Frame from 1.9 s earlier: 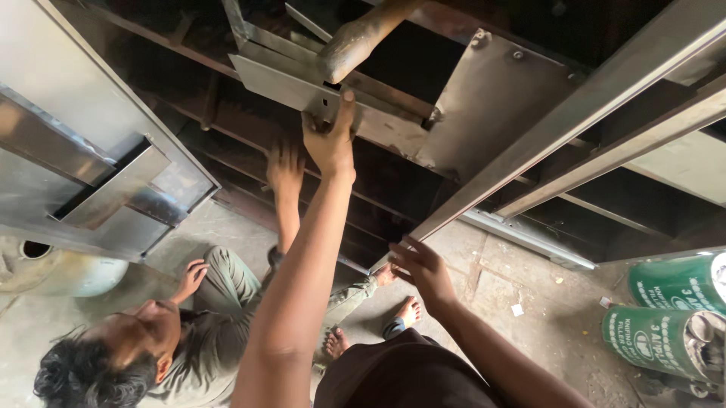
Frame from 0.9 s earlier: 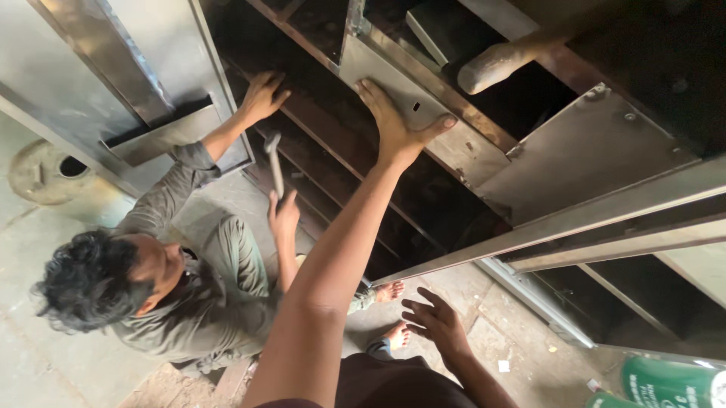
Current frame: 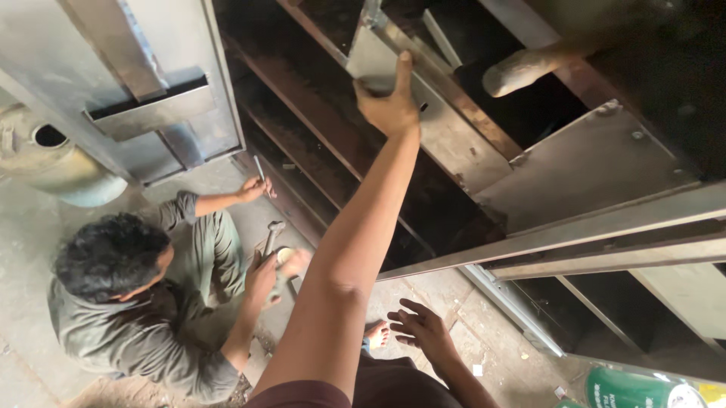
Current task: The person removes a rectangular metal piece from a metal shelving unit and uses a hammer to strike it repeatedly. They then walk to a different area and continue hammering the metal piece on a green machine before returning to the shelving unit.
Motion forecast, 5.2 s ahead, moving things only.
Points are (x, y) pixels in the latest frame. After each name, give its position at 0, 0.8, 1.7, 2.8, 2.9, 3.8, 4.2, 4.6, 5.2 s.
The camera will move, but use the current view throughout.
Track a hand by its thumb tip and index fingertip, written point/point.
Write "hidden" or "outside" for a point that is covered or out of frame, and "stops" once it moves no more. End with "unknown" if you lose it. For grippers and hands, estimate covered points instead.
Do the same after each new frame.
grey sheet-metal panel with slot: (425, 113) (402, 124) (302, 268) (73, 183) (90, 173) (284, 280) (394, 311) (348, 351) (304, 361)
ball-peen hammer with wooden handle: (561, 54) (561, 54) (561, 54) (559, 55) (560, 107) (553, 378) (548, 394) (627, 352) (561, 345)
left hand: (407, 56)/(362, 75) (369, 80)/(337, 88) (346, 329)/(399, 241) (290, 273)/(238, 254) (288, 274)/(252, 250) (439, 346)/(382, 307) (497, 385)/(460, 358) (482, 391)/(426, 358) (428, 395)/(398, 375)
right hand: (403, 314)/(401, 303) (418, 304)/(415, 288) (411, 310)/(408, 311) (577, 5)/outside (564, 63)/(640, 23) outside/(558, 367) outside/(569, 395) (632, 394)/(598, 353) (577, 378)/(548, 362)

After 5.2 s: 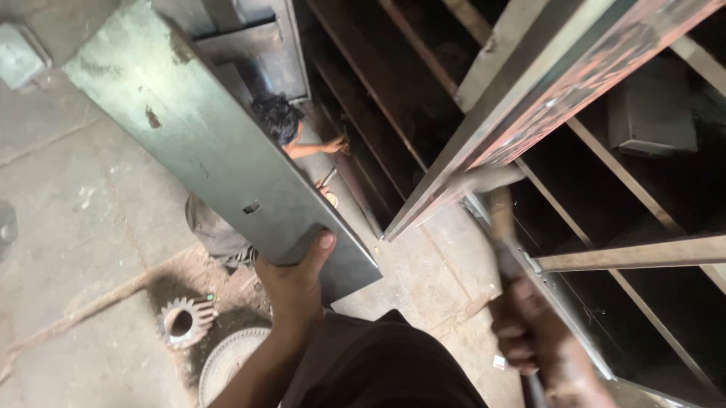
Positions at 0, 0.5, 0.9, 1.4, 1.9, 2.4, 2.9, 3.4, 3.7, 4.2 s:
grey sheet-metal panel with slot: (221, 159) (209, 155) (191, 147) (214, 161) (206, 160) (219, 155) (254, 153) (283, 140) (270, 164) (316, 177)
ball-peen hammer with wooden handle: (508, 261) (453, 273) (493, 270) (443, 293) (514, 235) (481, 255) (438, 262) (460, 242) (515, 209) (394, 200)
left hand: (331, 237)/(318, 223) (315, 228)/(298, 218) (300, 216)/(288, 206) (304, 219)/(295, 209) (313, 219)/(296, 208) (305, 213)/(299, 207) (305, 206)/(311, 204) (331, 209)/(336, 208) (286, 233)/(334, 222) (305, 210)/(370, 214)
right hand: (516, 295)/(490, 274) (496, 300)/(477, 288) (503, 294)/(481, 273) (492, 315)/(475, 300) (502, 282)/(483, 308) (499, 272)/(477, 289) (464, 263)/(442, 268) (475, 248)/(450, 215) (497, 261)/(496, 220) (375, 267)/(385, 232)

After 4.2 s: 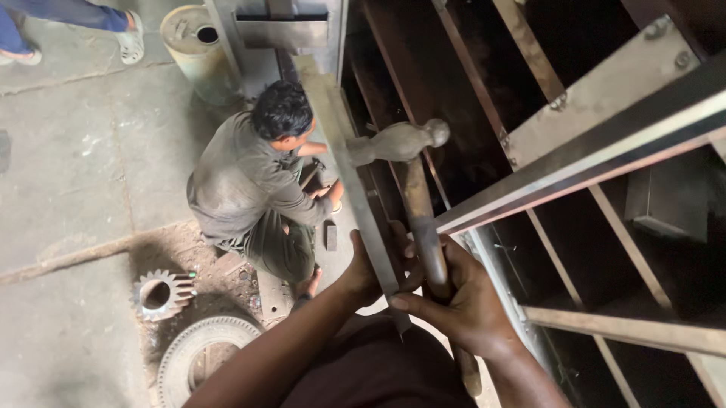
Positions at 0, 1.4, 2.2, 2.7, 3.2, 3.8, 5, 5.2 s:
grey sheet-metal panel with slot: (357, 198) (318, 213) (275, 199) (261, 200) (253, 193) (234, 185) (239, 192) (227, 185)
ball-peen hammer with wooden handle: (429, 238) (428, 295) (431, 355) (423, 348) (415, 340) (416, 317) hidden hidden
left hand: (341, 231)/(402, 247) (277, 186)/(324, 212) (281, 190)/(316, 200) (266, 187)/(302, 193) (269, 184)/(299, 190) (265, 176)/(294, 183) (264, 185)/(290, 191) (262, 179)/(288, 186)
right hand: (399, 305)/(415, 270) (436, 331)/(432, 326) (445, 335)/(445, 327) (454, 353)/(455, 338) (446, 364)/(451, 363) (430, 344)/(435, 349) (442, 345)/(444, 367) (454, 376)/(463, 384)

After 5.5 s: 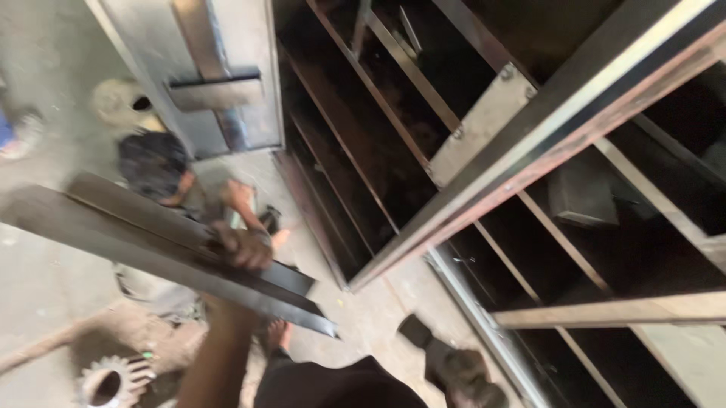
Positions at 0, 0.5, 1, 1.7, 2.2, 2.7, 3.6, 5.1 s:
grey sheet-metal panel with slot: (170, 252) (276, 240) (261, 153) (366, 108) (371, 126) (392, 101) (409, 112) (460, 118)
ball-peen hammer with wooden handle: (454, 368) (480, 71) (546, 93) (488, 57) stops
left hand: (200, 243)/(233, 250) (244, 201)/(268, 223) (258, 119)/(251, 149) (383, 130)/(373, 93) (363, 85)/(378, 107) (392, 63)/(390, 97) (405, 101)/(381, 116) (408, 103)/(426, 109)
right hand: (434, 358)/(433, 352) (479, 24)/outside (528, 52)/(560, 16) (404, 177)/(416, 178) (406, 186)/(413, 184) (417, 155)/(418, 162) (440, 159)/(436, 169) (482, 182)/(484, 204)

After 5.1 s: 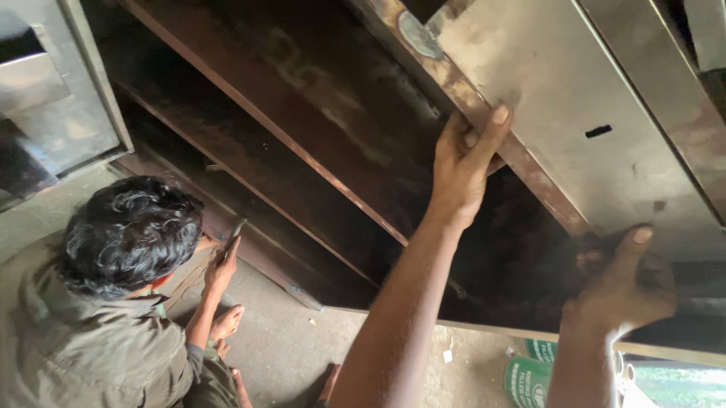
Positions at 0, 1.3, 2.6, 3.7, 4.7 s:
grey sheet-metal panel with slot: (590, 130) (563, 146) (494, 150) (340, 404) outside
left hand: (505, 114)/(497, 105) (496, 108)/(479, 123) (447, 121)/(406, 113) (310, 392)/(276, 344) outside
right hand: (639, 230)/(624, 249) (625, 246)/(628, 253) (553, 263)/(572, 258) outside outside

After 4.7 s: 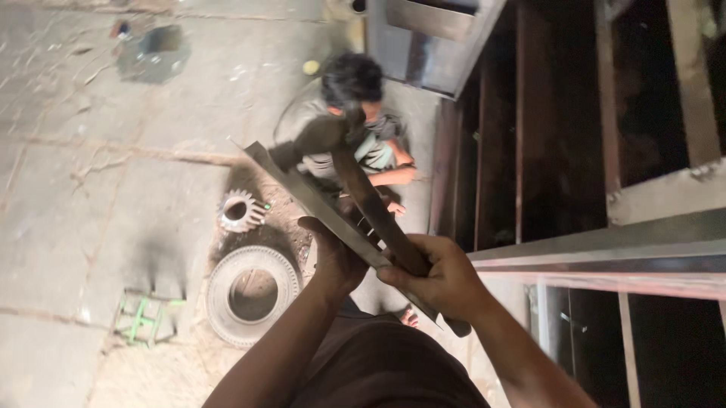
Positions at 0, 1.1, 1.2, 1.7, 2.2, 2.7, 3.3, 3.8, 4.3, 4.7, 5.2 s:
grey sheet-metal panel with slot: (340, 232) (151, 262) (157, 259) (150, 275) (117, 291) (111, 291) (50, 319) (42, 340) (37, 341) (23, 343) (20, 333)
ball-peen hammer with wooden handle: (374, 215) (397, 280) (349, 238) (421, 277) (453, 267) (353, 260) (342, 269) (437, 288) (433, 299) (377, 297) (399, 312)
left hand: (300, 225)/(359, 203) (121, 290)/(176, 245) (124, 290)/(175, 239) (106, 313)/(163, 263) (87, 324)/(140, 274) (80, 320)/(129, 276) (23, 357)/(97, 300) (20, 377)/(88, 312) (14, 378)/(87, 312) (13, 331)/(74, 307) (13, 372)/(80, 309)
right hand: (381, 277)/(386, 263) (368, 298)/(377, 301) (364, 274)/(374, 277) (373, 299)/(374, 291) (423, 295)/(429, 285) (361, 294)/(367, 289) (354, 298)/(354, 296) (378, 301)/(378, 293) (395, 303)/(401, 297) (341, 324)/(357, 315) (343, 315)/(364, 310)

